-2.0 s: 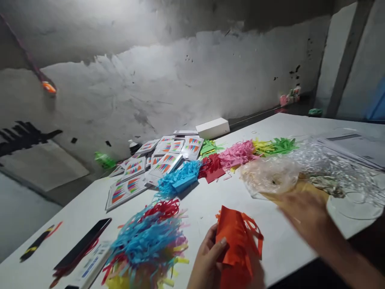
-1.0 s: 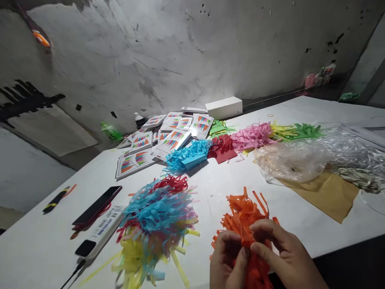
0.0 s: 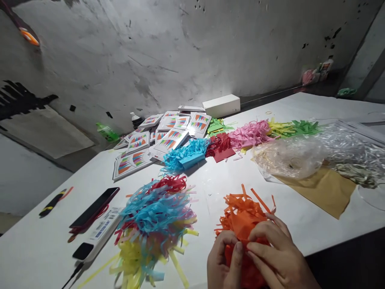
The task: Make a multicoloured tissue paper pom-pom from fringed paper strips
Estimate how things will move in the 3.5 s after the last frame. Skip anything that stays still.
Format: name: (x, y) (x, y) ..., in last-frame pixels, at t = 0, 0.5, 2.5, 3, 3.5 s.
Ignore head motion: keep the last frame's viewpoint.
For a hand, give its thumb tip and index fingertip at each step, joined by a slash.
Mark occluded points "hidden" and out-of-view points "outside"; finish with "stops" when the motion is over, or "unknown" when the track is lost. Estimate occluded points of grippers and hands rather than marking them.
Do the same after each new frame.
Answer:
folded stack of orange fringed tissue paper: (244, 227) (243, 226) hidden (137, 162) (146, 174)
orange fringed tissue paper sheet: hidden hidden (269, 185) (259, 190) (247, 195)
right hand: (256, 248)/(246, 256) (247, 246)/(253, 257) (294, 187)/(289, 188) unknown

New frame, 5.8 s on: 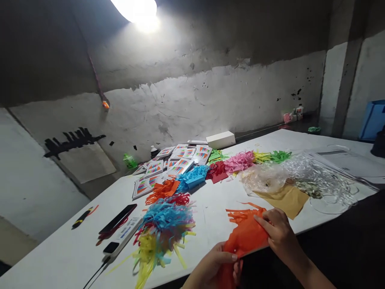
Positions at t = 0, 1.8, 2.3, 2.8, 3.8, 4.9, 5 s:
orange fringed tissue paper sheet: (248, 235) (223, 241) (225, 233) (224, 231) (224, 242) (224, 231) (223, 233)
right hand: (271, 223)/(254, 218) (241, 252)/(230, 250) (246, 225)/(236, 217) (242, 234)/(230, 237) unknown

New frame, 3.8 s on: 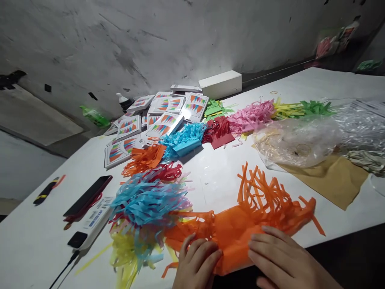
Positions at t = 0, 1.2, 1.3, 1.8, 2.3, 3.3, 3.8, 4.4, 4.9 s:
left hand: (213, 263)/(220, 254) (232, 259)/(239, 257) (232, 260)/(238, 260) (230, 259)/(237, 260) (230, 259)/(238, 259) (220, 243)/(226, 248) (218, 228)/(221, 234) (227, 246)/(233, 243) (217, 246)/(232, 240)

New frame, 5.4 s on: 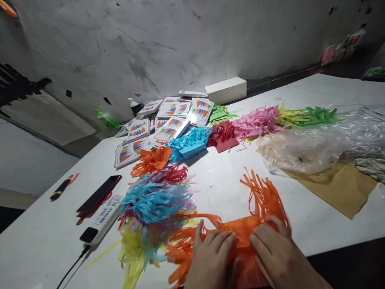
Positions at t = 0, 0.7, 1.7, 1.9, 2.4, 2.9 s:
orange fringed tissue paper sheet: (242, 238) (243, 237) (247, 240) (246, 239) (245, 241) (250, 241)
left hand: (232, 249)/(239, 241) (226, 233)/(230, 241) (237, 243)/(239, 251) (230, 239)/(234, 245) (241, 241)/(242, 245) (242, 241)/(241, 249)
right hand: (257, 244)/(248, 244) (261, 224)/(258, 230) unknown

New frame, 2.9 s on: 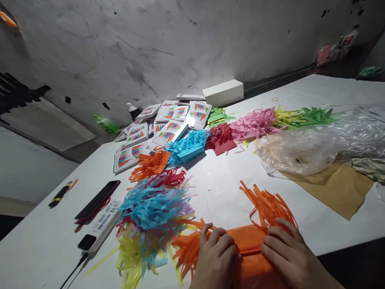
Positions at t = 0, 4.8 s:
orange fringed tissue paper sheet: (248, 245) (262, 249)
left hand: (239, 246)/(239, 254) (269, 271)/(266, 260)

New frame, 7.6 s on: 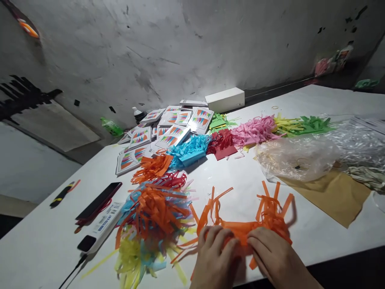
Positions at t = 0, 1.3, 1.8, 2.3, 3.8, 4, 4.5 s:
orange fringed tissue paper sheet: (241, 236) (241, 241) (240, 240) (237, 238) (240, 253) (238, 254) (248, 249)
left hand: (231, 246)/(237, 242) (227, 242)/(231, 250) (226, 241)/(231, 249) (224, 239)/(229, 237) (232, 252)/(238, 259) (233, 250)/(238, 258) (233, 254)/(233, 261)

